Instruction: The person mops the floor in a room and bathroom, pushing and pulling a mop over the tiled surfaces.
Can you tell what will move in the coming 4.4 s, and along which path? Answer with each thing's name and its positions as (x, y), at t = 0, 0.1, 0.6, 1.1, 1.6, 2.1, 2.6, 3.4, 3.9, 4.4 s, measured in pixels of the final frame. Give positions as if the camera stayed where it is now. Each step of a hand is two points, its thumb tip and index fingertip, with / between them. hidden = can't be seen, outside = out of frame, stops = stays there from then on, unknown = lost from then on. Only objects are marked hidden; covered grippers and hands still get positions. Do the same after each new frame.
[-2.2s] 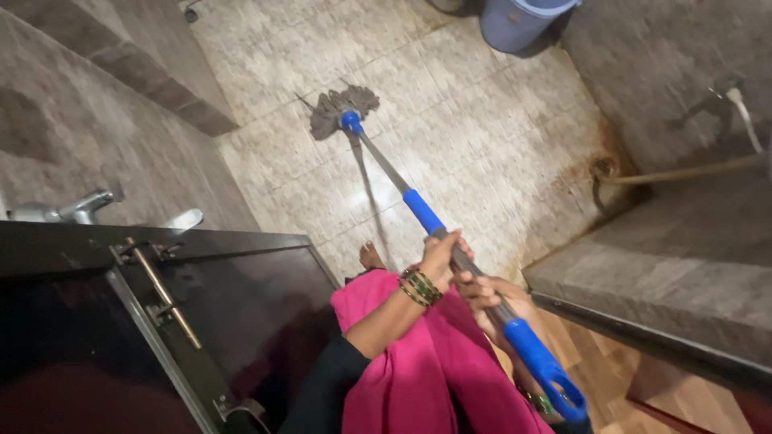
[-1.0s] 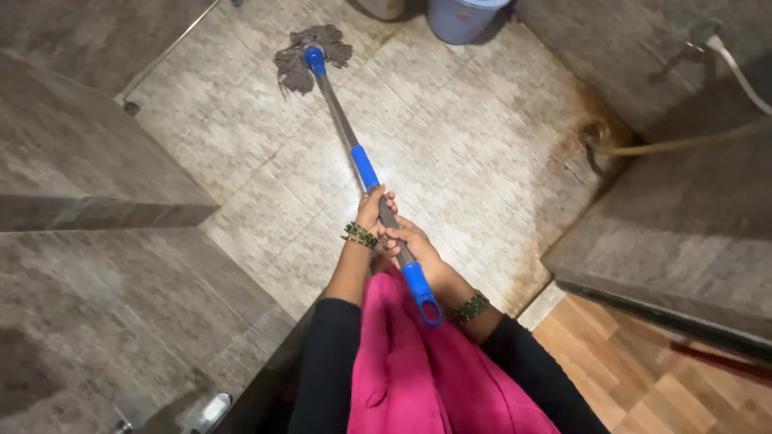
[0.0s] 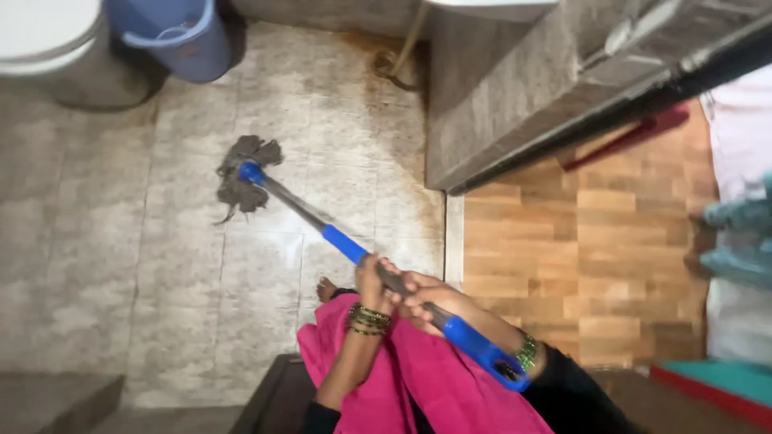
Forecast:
string mop with blue grips: (344, 244) (321, 227) (243, 167) (295, 183) (432, 196) (368, 120) (302, 63) (489, 161) (485, 142) (412, 134)
left hand: (375, 250)/(379, 257) (352, 241)/(355, 249) (264, 184)/(270, 194) (324, 197)/(320, 200) (460, 209)/(443, 212) (393, 139)/(390, 144) (322, 78)/(323, 88) (499, 175)/(497, 181) (488, 147)/(489, 154) (413, 143)/(415, 149)
right hand: (415, 300)/(412, 287) (377, 289)/(377, 276) (261, 226)/(255, 217) (337, 246)/(331, 235) (521, 253)/(517, 242) (420, 175)/(417, 162) (331, 127)/(328, 115) (685, 210)/(619, 201) (596, 200)/(577, 186) (485, 199)/(482, 177)

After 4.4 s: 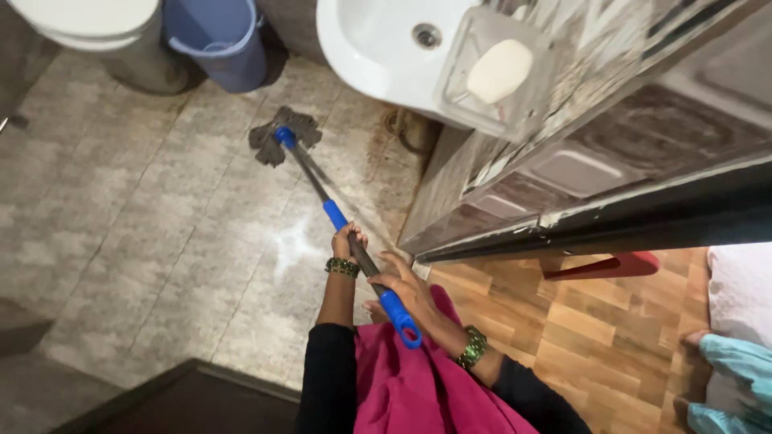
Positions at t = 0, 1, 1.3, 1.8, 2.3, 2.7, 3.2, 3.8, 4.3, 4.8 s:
string mop with blue grips: (335, 216) (592, 411) (570, 422) (406, 375) (340, 340) (439, 395) outside (437, 423) (348, 412) outside
left hand: (351, 218)/(353, 224) (610, 378)/(589, 377) (590, 383)/(570, 385) (431, 346)/(425, 347) (363, 323)/(365, 326) (455, 357)/(456, 361) (609, 378)/(607, 380) (460, 377)/(462, 377) (402, 406)/(385, 393) outside/(544, 429)
right hand: (369, 307)/(372, 282) outside outside outside (412, 393)/(403, 382) outside outside outside outside outside

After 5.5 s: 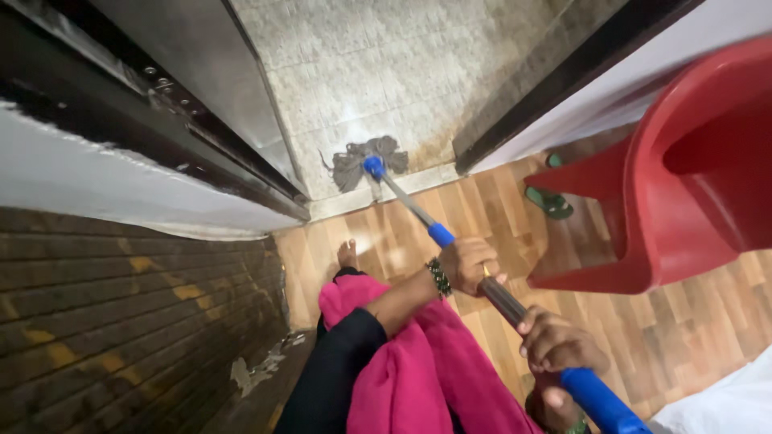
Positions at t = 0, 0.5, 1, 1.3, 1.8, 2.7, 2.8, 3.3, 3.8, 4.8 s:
string mop with blue grips: (442, 236) (365, 98) (350, 82) (379, 147) (417, 256) (430, 206) (444, 203) (459, 177) (427, 207) (325, 221)
left hand: (503, 273)/(485, 271) (415, 150)/(406, 143) (367, 140)/(373, 123) (408, 207)/(410, 189) (464, 306)/(460, 300) (494, 270)/(486, 266) (510, 271)/(505, 266) (513, 242)/(507, 236) (464, 258)/(459, 248) (331, 319)/(320, 312)
right hand: (549, 393)/(548, 368) (396, 195)/(414, 197) (346, 162)/(357, 163) (387, 237)/(394, 243) (436, 393)/(444, 405) (494, 378)/(504, 376) (531, 396)/(540, 393) (530, 376)/(531, 350) (459, 357)/(472, 335) (332, 308)/(330, 274)

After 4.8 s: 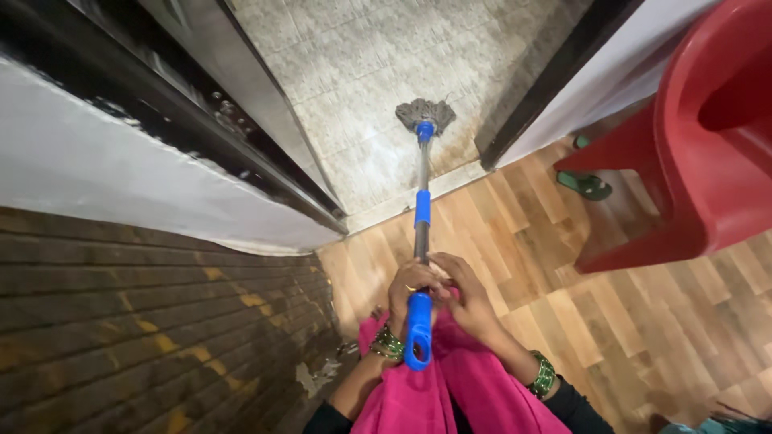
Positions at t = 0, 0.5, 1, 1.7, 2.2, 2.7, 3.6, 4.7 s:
string mop with blue grips: (422, 209) (377, 201) (415, 106) (433, 83) (410, 221) (392, 219) (392, 83) (331, 157)
left hand: (449, 293)/(438, 287) (375, 307)/(360, 305) (426, 166)/(421, 173) (451, 147)/(433, 131) (412, 324)/(408, 332) (413, 325)/(407, 335) (429, 134)/(419, 136) (386, 203)/(380, 205)
right hand: (442, 289)/(434, 257) (365, 277)/(360, 264) (401, 175)/(402, 169) (420, 141)/(422, 131) (380, 277)/(396, 270) (377, 280)/(389, 268) (399, 139)/(396, 124) (353, 212)/(352, 202)

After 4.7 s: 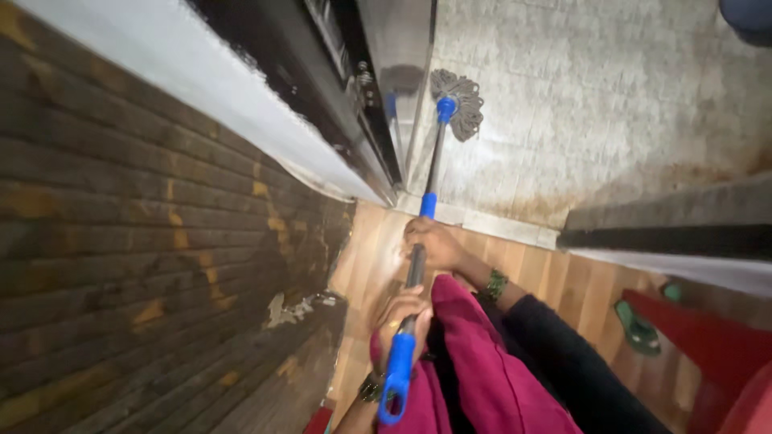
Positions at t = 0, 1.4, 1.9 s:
string mop with blue grips: (428, 207) (382, 346) (406, 320)
left hand: (429, 307)/(422, 306) outside outside
right hand: (403, 255)/(411, 245) (354, 386)/(358, 379) (387, 371)/(380, 361)

